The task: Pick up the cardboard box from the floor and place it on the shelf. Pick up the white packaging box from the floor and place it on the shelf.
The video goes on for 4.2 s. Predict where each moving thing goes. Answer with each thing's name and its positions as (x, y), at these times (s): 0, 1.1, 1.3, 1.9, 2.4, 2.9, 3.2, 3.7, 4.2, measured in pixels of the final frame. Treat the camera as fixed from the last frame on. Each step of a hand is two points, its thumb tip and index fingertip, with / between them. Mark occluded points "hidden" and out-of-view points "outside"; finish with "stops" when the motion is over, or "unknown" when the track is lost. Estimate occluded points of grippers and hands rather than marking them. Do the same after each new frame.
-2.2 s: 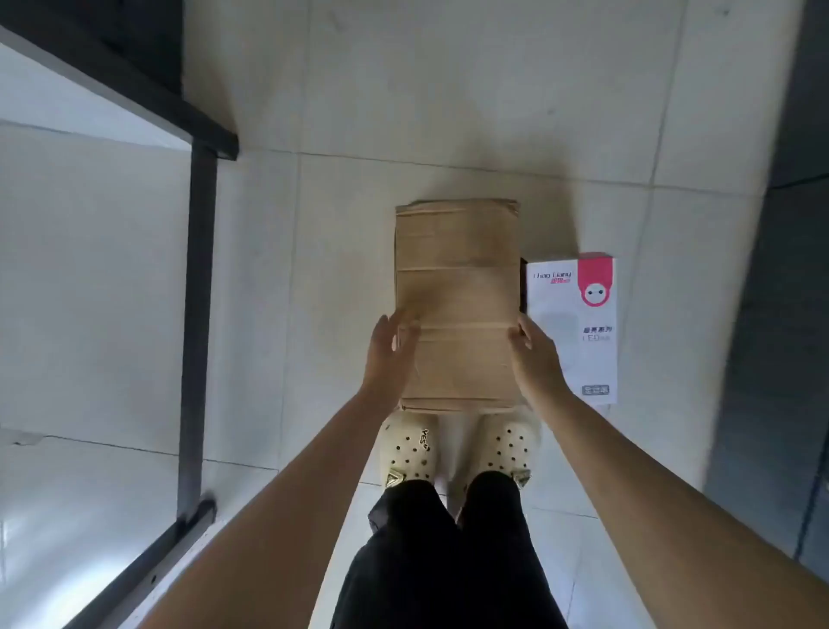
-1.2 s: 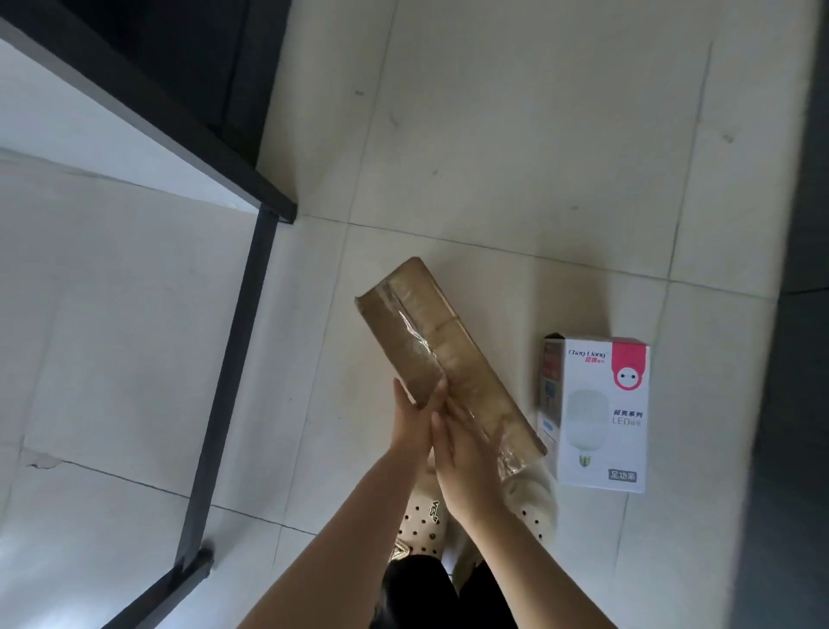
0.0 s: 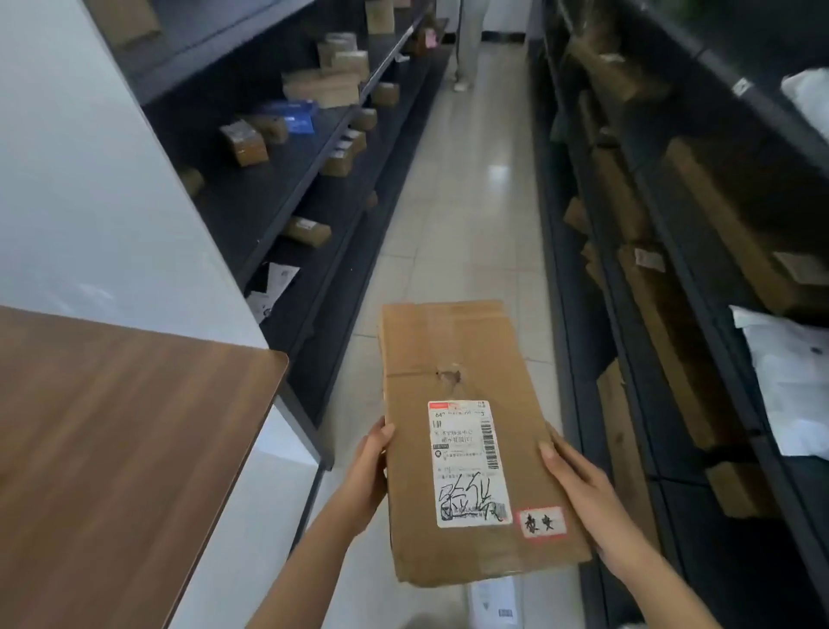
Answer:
brown cardboard box: (473, 441) (500, 183) (524, 158) (574, 95) (686, 45) (729, 57) (731, 68) (731, 68) hidden
left hand: (406, 417)/(415, 419) (438, 117)/(446, 127) (469, 91)/(479, 101) (527, 26)/(539, 35) outside outside outside outside (545, 49)/(547, 58)
right hand: (535, 451)/(534, 423) (533, 133)/(534, 128) (551, 100)/(551, 103) (589, 24)/(591, 25) outside outside outside outside (469, 48)/(465, 61)

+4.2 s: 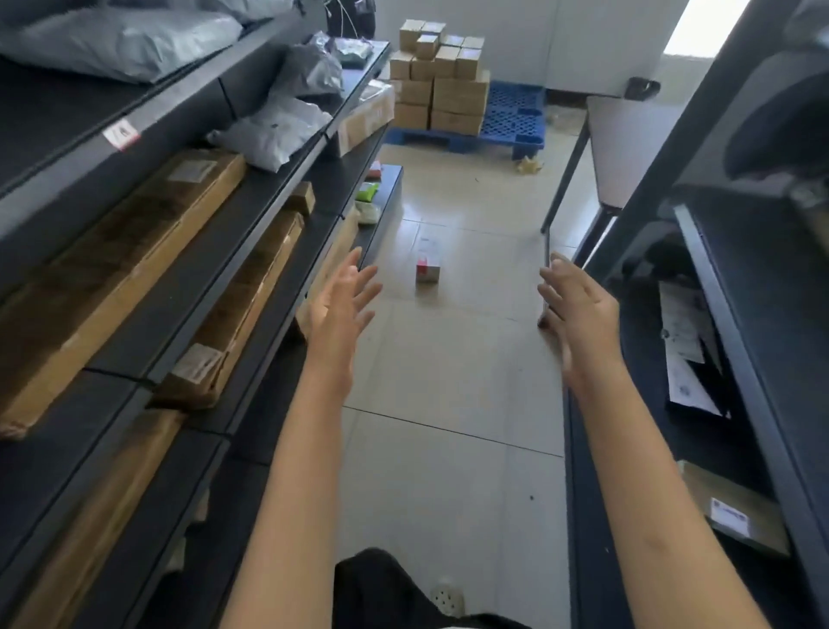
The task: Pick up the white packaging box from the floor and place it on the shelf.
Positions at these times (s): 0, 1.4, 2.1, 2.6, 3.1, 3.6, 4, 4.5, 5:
white and pink LED bulb box: (427, 261) (427, 261) (427, 261) (427, 261) (427, 261) (437, 251) (433, 162) (453, 56) (461, 36)
left hand: (352, 265)/(361, 246) (434, 47)/(431, 47) (433, 101)/(424, 110) (469, 179)/(466, 190) (448, 254)/(448, 258) (458, 244)/(447, 250) (465, 143)/(460, 160) (478, 29)/(469, 54) outside/(469, 32)
right hand: (552, 263)/(552, 253) (469, 34)/(464, 37) (400, 75)/(396, 83) (412, 173)/(408, 182) (423, 253)/(420, 258) (433, 244)/(430, 240) (425, 130)/(424, 143) (446, 18)/(432, 32) outside/(468, 24)

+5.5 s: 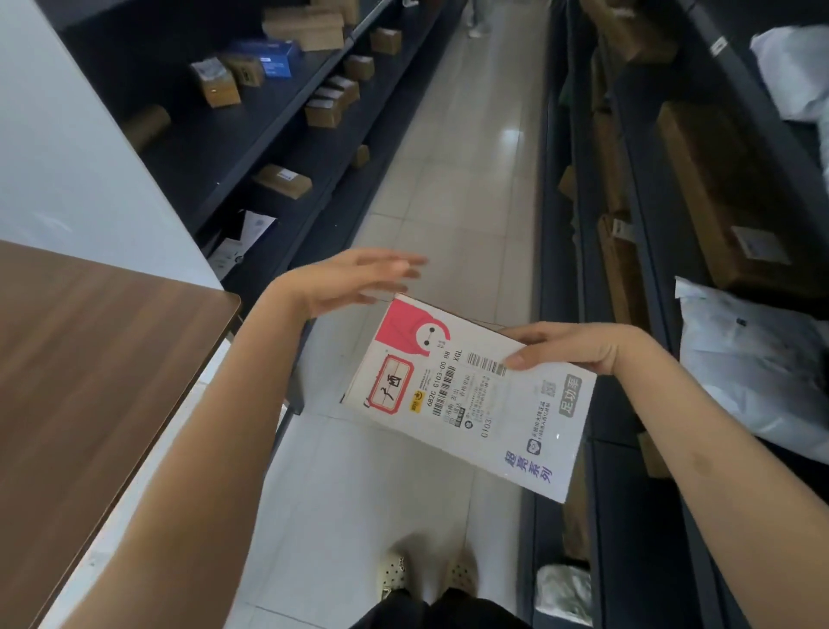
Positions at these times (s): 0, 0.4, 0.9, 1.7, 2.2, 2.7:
white and pink LED bulb box: (469, 396) (471, 330) (463, 300) (613, 28) outside outside
left hand: (424, 268)/(431, 263) (436, 375)/(432, 340) (429, 331)/(428, 304) (577, 45)/(588, 45) outside outside
right hand: (511, 378)/(472, 356) (505, 339)/(485, 334) (484, 317)/(477, 309) (632, 53)/(637, 40) outside outside

